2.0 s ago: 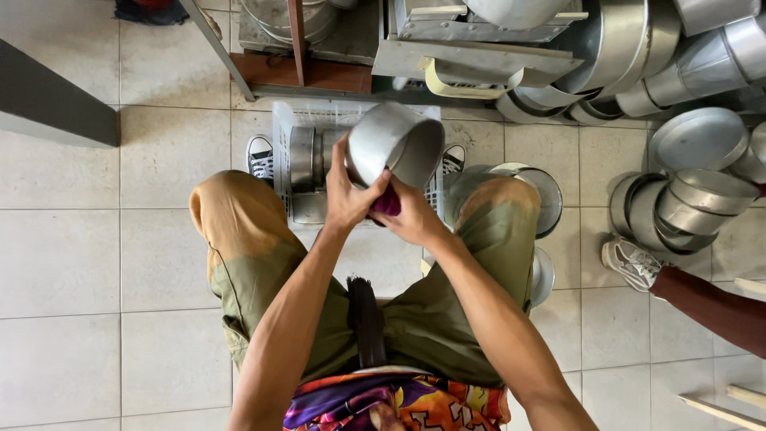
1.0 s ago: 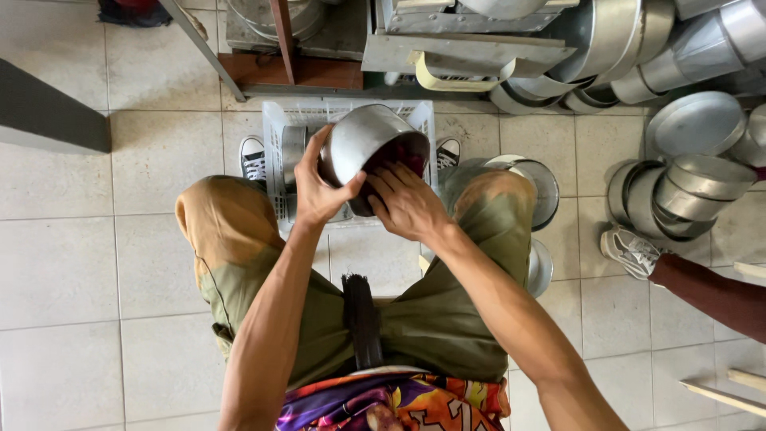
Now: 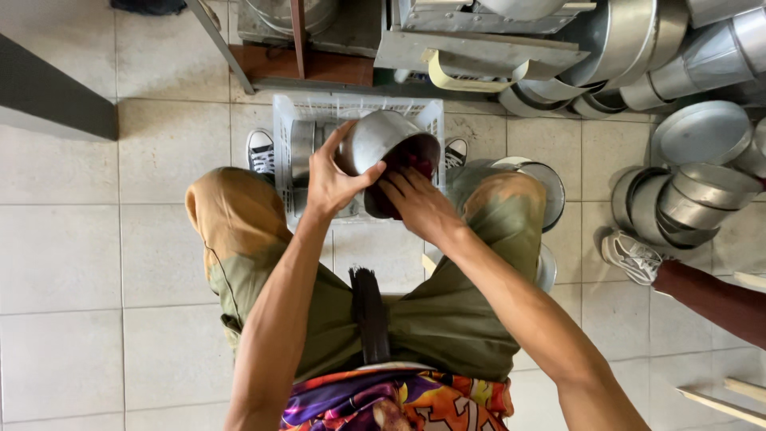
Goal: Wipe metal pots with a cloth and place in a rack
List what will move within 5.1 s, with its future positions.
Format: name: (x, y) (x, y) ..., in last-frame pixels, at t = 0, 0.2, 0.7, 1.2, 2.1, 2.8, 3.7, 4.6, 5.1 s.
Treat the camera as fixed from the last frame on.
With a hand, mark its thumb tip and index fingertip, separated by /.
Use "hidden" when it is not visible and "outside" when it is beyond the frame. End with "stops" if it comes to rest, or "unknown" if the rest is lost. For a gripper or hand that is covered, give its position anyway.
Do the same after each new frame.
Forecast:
small deep aluminium pot: (389, 156) (383, 155) (390, 159) (389, 166) (387, 154) (384, 175) (395, 177) (403, 177) (401, 171)
purple cloth: (405, 165) (399, 167) (395, 180) (377, 218) (382, 188) (395, 185) (411, 163) (411, 161) (375, 170)
left hand: (381, 166)/(356, 121) (367, 152)/(337, 108) (384, 176)/(357, 126) (382, 171)/(367, 134) (377, 170)/(354, 122) (389, 174)/(372, 138) (384, 159)/(381, 133) (379, 162)/(378, 131) (371, 163)/(371, 132)
right hand: (392, 219)/(375, 187) (390, 200)/(374, 191) (377, 220)/(375, 197) (372, 204)/(370, 194) (374, 214)/(365, 191) (378, 210)/(370, 195) (412, 184)/(400, 174) (401, 185)/(400, 165) (381, 152)/(370, 157)

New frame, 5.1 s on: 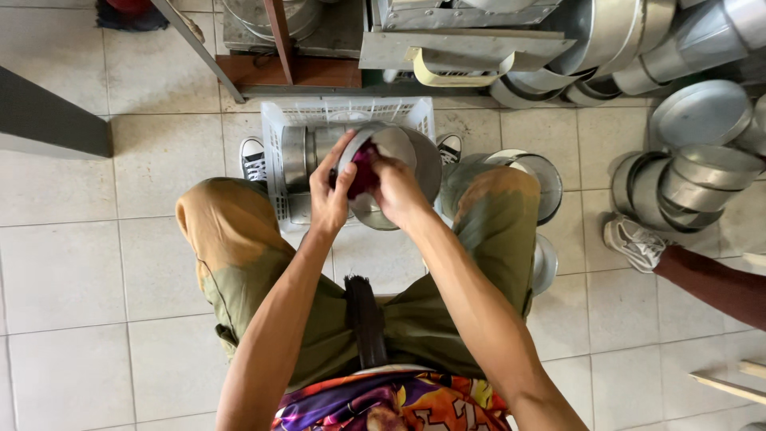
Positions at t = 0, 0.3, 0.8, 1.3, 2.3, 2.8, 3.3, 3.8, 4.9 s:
small deep aluminium pot: (393, 170) (343, 135) (359, 146) (392, 151) stops
purple cloth: (363, 171) (425, 158) (371, 200) (399, 183) (385, 195) (373, 195) (406, 131) (560, 257) (574, 255)
wide shallow aluminium pan: (543, 263) (543, 263) (543, 263) (543, 263) (543, 263) (543, 263) (543, 263) (543, 263) (565, 150)
left hand: (355, 165)/(355, 134) (332, 135)/(298, 106) (352, 141)/(327, 120) (359, 188)/(361, 179) (379, 221)/(377, 212) (377, 221)/(374, 212) (404, 180)/(403, 154) (607, 230)/(623, 217) (393, 140)/(421, 142)
right hand: (367, 153)/(357, 158) (451, 132)/(434, 130) (365, 180)/(373, 163) (410, 157)/(412, 157) (374, 172)/(408, 169) (372, 164)/(395, 175) (415, 107)/(413, 97) (555, 237)/(559, 236) (625, 221)/(603, 189)

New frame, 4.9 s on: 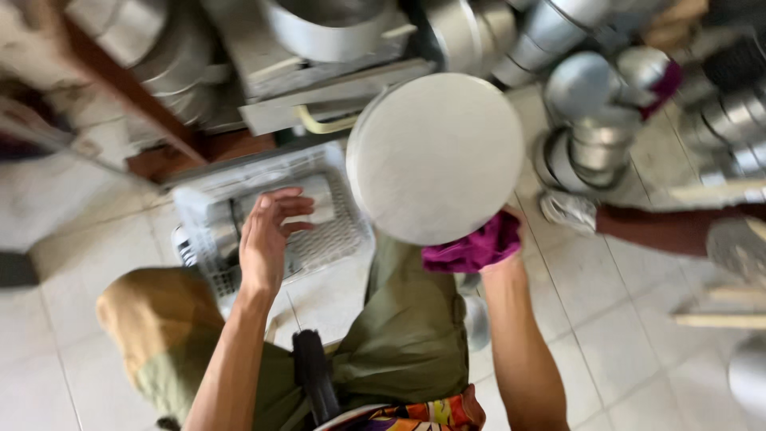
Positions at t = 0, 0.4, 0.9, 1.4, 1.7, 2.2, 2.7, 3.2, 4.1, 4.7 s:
purple cloth: (472, 248) (328, 227) (239, 229) (254, 193) (244, 247) (247, 227) (247, 213) (272, 214) (306, 207) (314, 212)
wide shallow aluminium pan: (434, 158) (231, 224) (273, 214) (287, 226) (255, 217) (302, 226) (273, 237) (281, 244) (277, 242) (276, 247)
left hand: (265, 198)/(298, 190) (140, 244)/(174, 231) (196, 220)/(239, 222) (211, 223)/(240, 233) (172, 228)/(219, 233) (237, 227)/(256, 241) (216, 239)/(252, 257) (213, 242)/(267, 238) (195, 253)/(234, 247) (224, 220)/(237, 266)
right hand: (499, 205)/(476, 182) (331, 192)/(323, 184) (221, 259)/(204, 211) (253, 184)/(225, 155) (230, 293)/(211, 247) (212, 278)/(201, 251) (228, 239)/(220, 221) (236, 223)/(215, 208) (303, 187)/(286, 173) (302, 205)/(296, 189)

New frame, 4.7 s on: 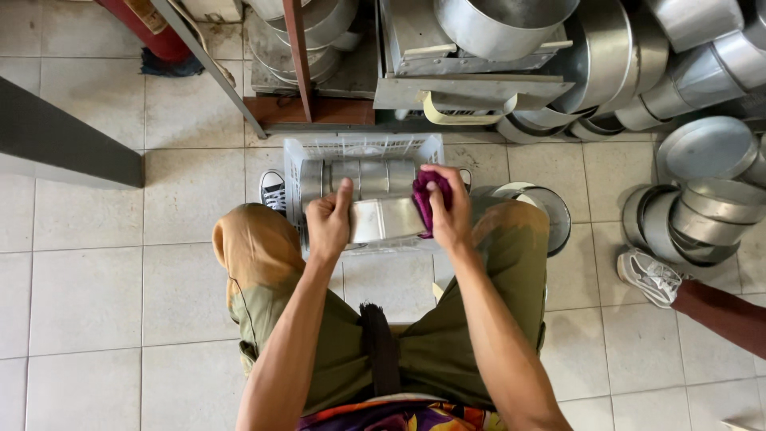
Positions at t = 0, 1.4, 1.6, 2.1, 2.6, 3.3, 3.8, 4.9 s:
purple cloth: (430, 198) (423, 191) (407, 214) (451, 204) (394, 219) (400, 212) (436, 205) (392, 211)
wide shallow aluminium pan: (383, 219) (375, 216) (373, 223) (396, 216) (376, 228) (372, 226) (382, 231) (365, 221)
left hand: (348, 181)/(346, 226) (335, 184)/(332, 221) (349, 186)/(349, 220) (332, 178)/(329, 204) (354, 188)/(355, 224) (352, 193)/(360, 219) (326, 192)/(338, 216) (349, 188)/(345, 223)
right hand: (422, 188)/(420, 171) (415, 188)/(408, 167) (398, 207)/(393, 185) (457, 175)/(451, 164) (385, 213)/(381, 191) (352, 226)/(341, 200) (421, 193)/(415, 187) (383, 206)/(382, 177)

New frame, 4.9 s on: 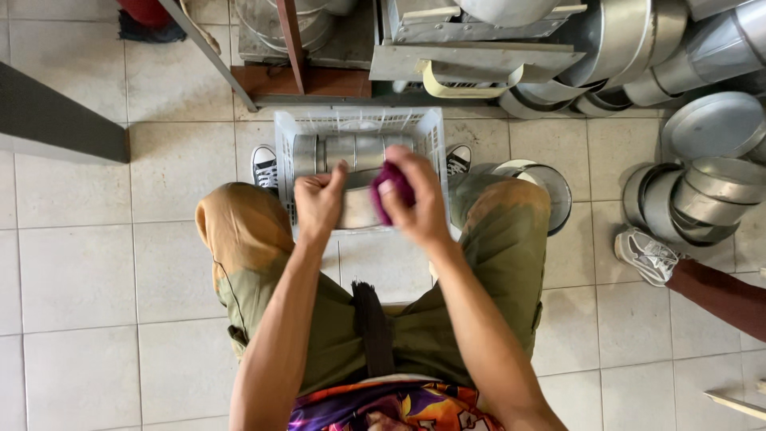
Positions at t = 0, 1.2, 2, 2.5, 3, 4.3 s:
purple cloth: (391, 192) (447, 180) (442, 170) (375, 160) (342, 183) (411, 146)
wide shallow aluminium pan: (363, 201) (385, 162) (370, 187) (402, 172) (386, 161) (388, 186)
left hand: (346, 166)/(342, 203) (335, 167)/(307, 133) (323, 179)/(323, 136) (338, 160)/(354, 137) (299, 158)/(323, 127) (340, 143)/(351, 136)
right hand: (382, 186)/(381, 155) (434, 174)/(452, 145) (454, 162)/(442, 159) (394, 134)/(388, 120) (335, 197)/(335, 165) (418, 176)/(425, 177)

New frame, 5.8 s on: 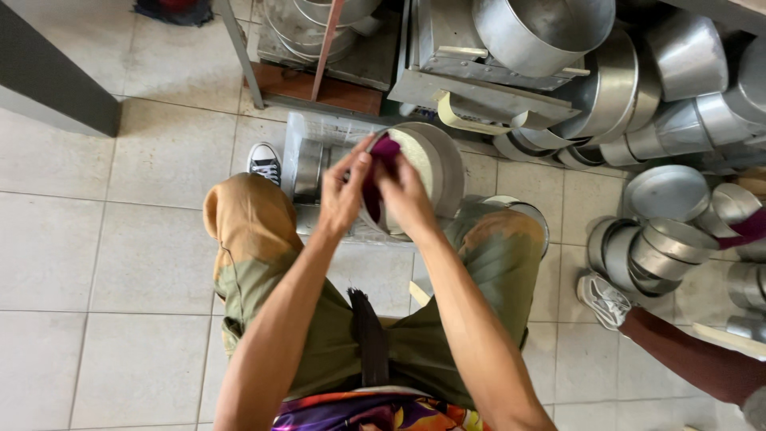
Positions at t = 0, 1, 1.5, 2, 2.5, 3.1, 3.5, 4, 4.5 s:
purple cloth: (381, 170) (418, 154) (365, 183) (415, 194) (399, 166) (410, 145) (380, 209) (394, 153) (414, 199)
wide shallow aluminium pan: (413, 180) (397, 179) (400, 174) (397, 187) (401, 204) (399, 178) (397, 178) (393, 174) (370, 168)
left hand: (371, 153)/(376, 132) (367, 151)/(376, 150) (350, 154)/(354, 131) (362, 153)/(363, 133) (369, 160)/(375, 147) (352, 153)/(355, 133) (353, 158)/(356, 136) (358, 151)/(354, 127) (336, 146)/(322, 143)
right hand: (375, 158)/(384, 147) (411, 200)/(404, 172) (349, 185)/(346, 161) (419, 220)/(410, 215) (395, 213)/(377, 186) (388, 172)/(398, 139) (378, 224)/(368, 208) (402, 152)/(405, 133) (383, 226)/(398, 181)

